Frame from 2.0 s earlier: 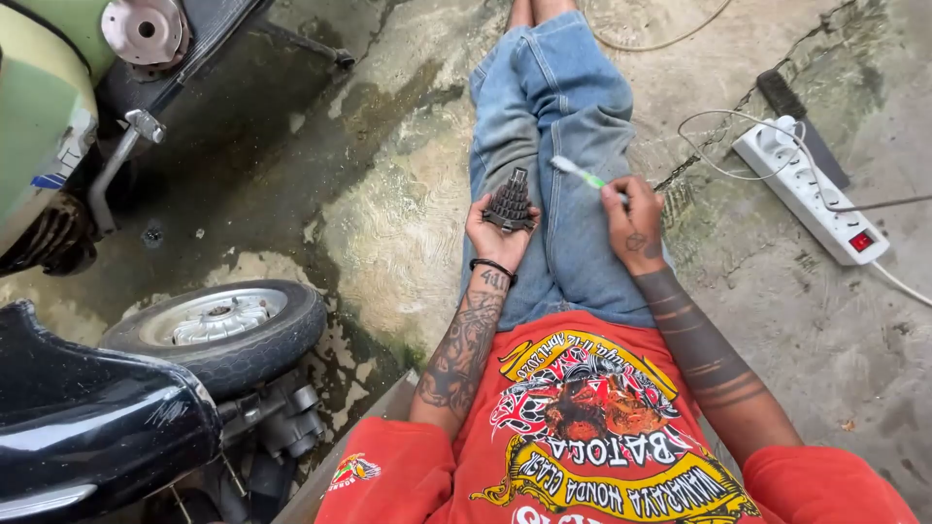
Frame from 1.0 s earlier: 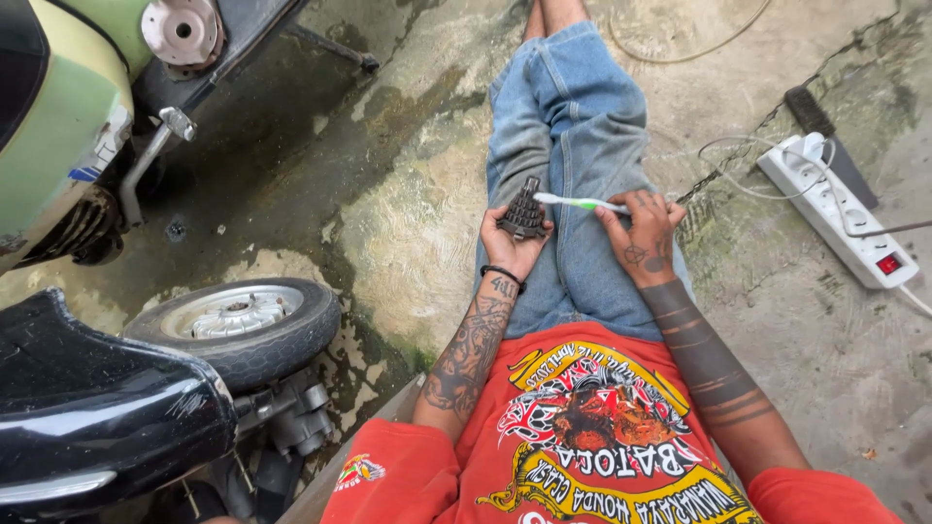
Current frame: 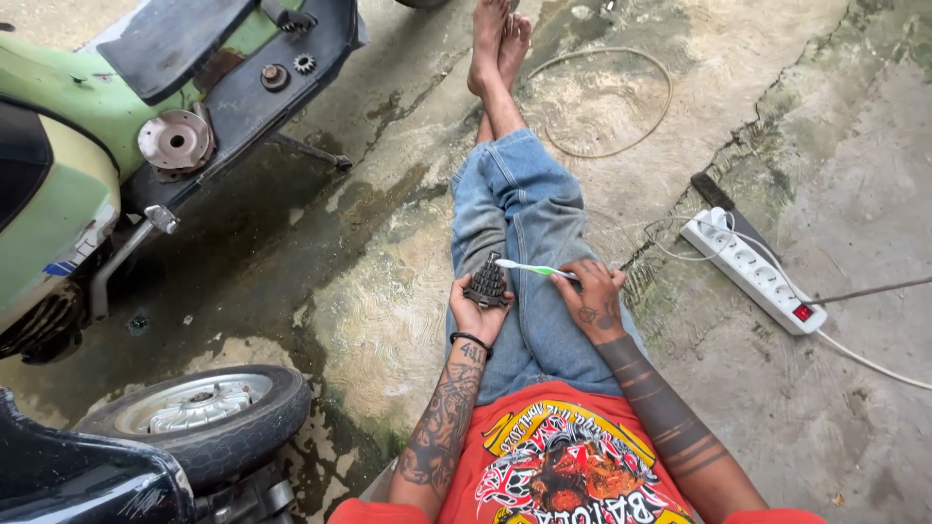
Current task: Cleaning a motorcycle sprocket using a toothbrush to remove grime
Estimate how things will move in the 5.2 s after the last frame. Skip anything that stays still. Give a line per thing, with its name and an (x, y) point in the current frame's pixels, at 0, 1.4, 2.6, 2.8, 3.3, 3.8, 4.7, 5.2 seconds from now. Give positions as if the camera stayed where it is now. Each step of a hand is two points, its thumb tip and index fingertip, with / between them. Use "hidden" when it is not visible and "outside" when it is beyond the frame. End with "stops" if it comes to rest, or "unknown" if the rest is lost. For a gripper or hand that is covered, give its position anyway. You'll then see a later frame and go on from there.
stepped metal gear cluster: (488, 282) (484, 283) (485, 284) (482, 283) (472, 285) (467, 292) (475, 279) (480, 282)
white and green toothbrush: (537, 269) (528, 277) (530, 279) (542, 276) (555, 279) (561, 267) (529, 281) (520, 278)
left hand: (467, 270)/(483, 269) (461, 271)/(483, 266) (462, 271)/(483, 268) (461, 270)/(483, 267) (449, 276)/(476, 267) (445, 287)/(471, 270) (455, 271)/(482, 259) (458, 271)/(480, 262)
right hand: (550, 277)/(557, 272) (546, 282)/(551, 278) (551, 285)/(553, 280) (560, 284)/(561, 279) (575, 288)/(571, 285) (580, 279)/(576, 277) (548, 283)/(546, 277) (540, 281)/(539, 274)

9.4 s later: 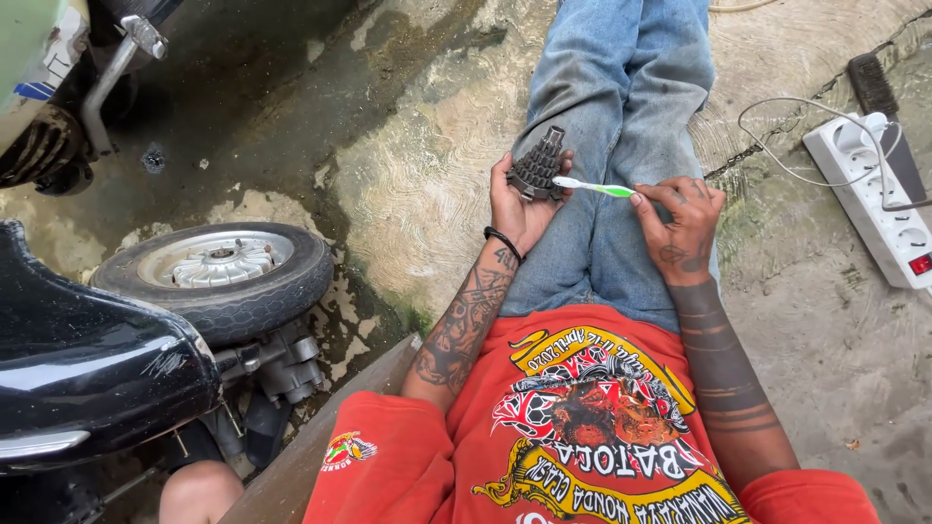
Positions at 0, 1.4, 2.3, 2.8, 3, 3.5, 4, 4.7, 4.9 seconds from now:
stepped metal gear cluster: (539, 167) (536, 171) (543, 169) (542, 168) (545, 168) (545, 171) (544, 173) (556, 175) (555, 178)
white and green toothbrush: (606, 189) (607, 190) (617, 184) (606, 186) (600, 192) (623, 177) (597, 196) (619, 178) (594, 197)
left hand: (506, 150)/(549, 144) (506, 154)/(548, 147) (515, 151)/(555, 144) (516, 150)/(557, 143) (518, 151)/(556, 145) (517, 153)/(555, 146) (519, 155)/(558, 147) (529, 162)/(554, 149) (531, 171)/(551, 153)

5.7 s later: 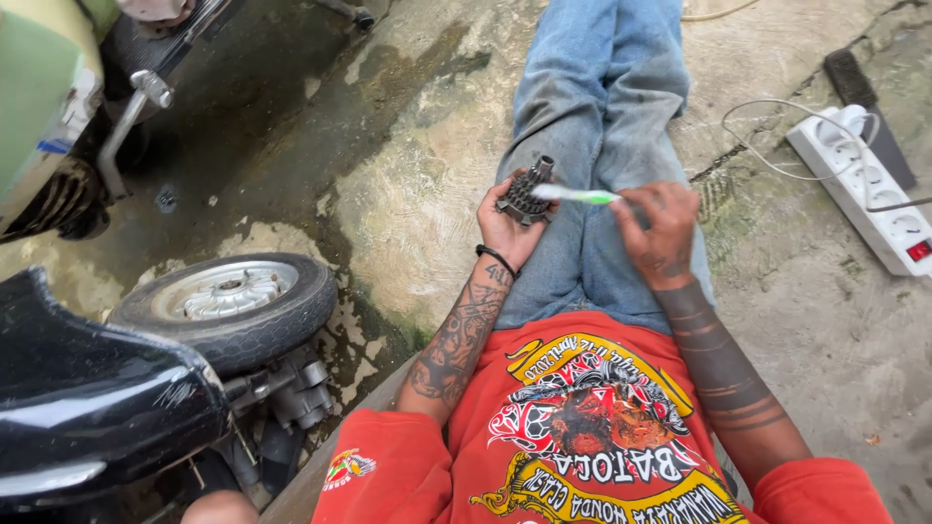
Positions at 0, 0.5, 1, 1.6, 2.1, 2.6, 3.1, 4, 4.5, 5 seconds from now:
white and green toothbrush: (585, 195) (608, 178) (593, 186) (580, 201) (583, 212) (577, 222) (575, 222) (576, 223) (572, 218) (580, 222)
left hand: (507, 179)/(522, 168) (506, 182)/(521, 168) (504, 179)/(523, 168) (507, 179)/(525, 169) (504, 184)/(516, 173) (498, 188)/(514, 181) (500, 193)/(503, 179) (516, 214)/(494, 192) (529, 216)/(507, 197) (538, 227)/(512, 201)
right hand: (611, 202)/(617, 197) (631, 189)/(637, 184) (619, 193)/(623, 189) (606, 207)/(611, 203) (610, 217)/(613, 214) (605, 227)/(607, 222) (602, 232)/(603, 229) (603, 232)/(601, 231) (601, 227)/(600, 225) (615, 237)/(612, 226)

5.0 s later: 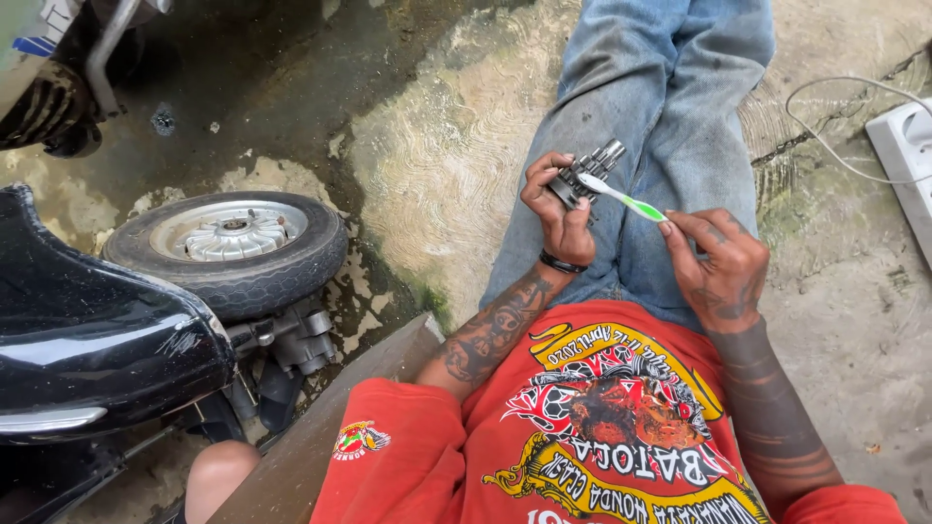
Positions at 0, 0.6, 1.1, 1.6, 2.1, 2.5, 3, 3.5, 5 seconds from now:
stepped metal gear cluster: (584, 175) (578, 171) (570, 167) (566, 168) (569, 167) (575, 167) (570, 164) (573, 163) (564, 154)
left hand: (583, 205)/(558, 173) (578, 203)/(551, 173) (569, 195)/(539, 166) (558, 195)/(527, 159) (561, 195)/(529, 162) (563, 181)/(530, 159) (551, 177)/(527, 152) (554, 176)/(549, 149) (544, 171)/(541, 141)
right hand: (670, 224)/(669, 212) (673, 230)/(674, 218) (679, 231)/(679, 220) (686, 231)/(689, 220) (681, 230)/(683, 216) (671, 215)/(668, 209) (667, 215)/(666, 209) (662, 219)/(661, 215) (678, 231)/(683, 219)

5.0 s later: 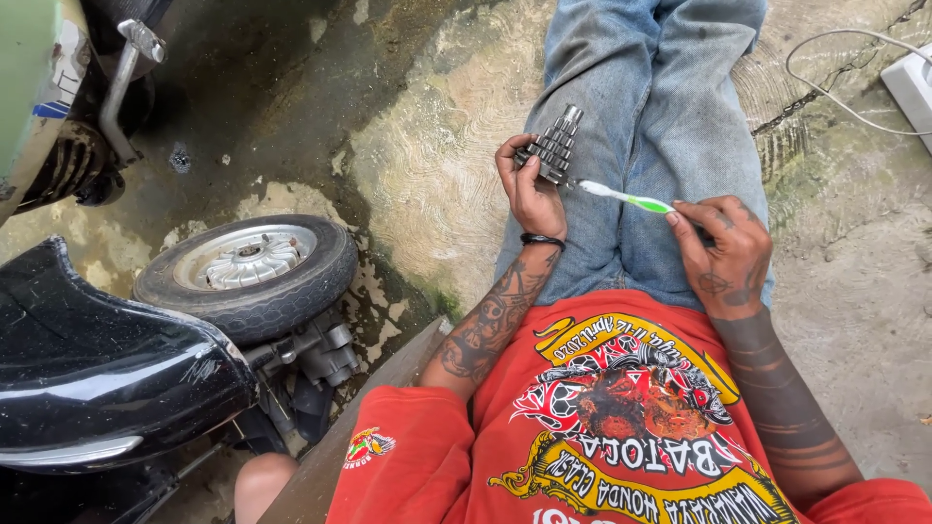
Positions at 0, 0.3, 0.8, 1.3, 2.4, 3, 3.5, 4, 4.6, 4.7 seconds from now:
stepped metal gear cluster: (550, 147) (554, 145) (561, 141) (561, 143) (565, 165) (568, 167) (569, 163) (578, 165) (585, 172) (586, 172)
white and green toothbrush: (635, 199) (631, 202) (637, 189) (633, 195) (638, 179) (623, 188) (633, 180) (648, 188) (661, 187) (661, 187)
left hand: (533, 165)/(526, 136) (538, 153)/(533, 135) (548, 151)/(543, 135) (550, 152)/(545, 138) (548, 170)/(550, 148) (558, 177)/(558, 155) (570, 177)/(564, 159) (577, 192)/(573, 158) (587, 195)/(582, 159) (586, 195)/(581, 158)
right hand: (672, 215)/(676, 203) (667, 210)/(666, 204) (672, 201)/(673, 195) (671, 202)/(669, 198) (679, 195)/(675, 190) (660, 202)/(656, 195) (667, 200)/(663, 192) (685, 206)/(690, 189) (700, 205)/(703, 189) (701, 206)/(705, 190)

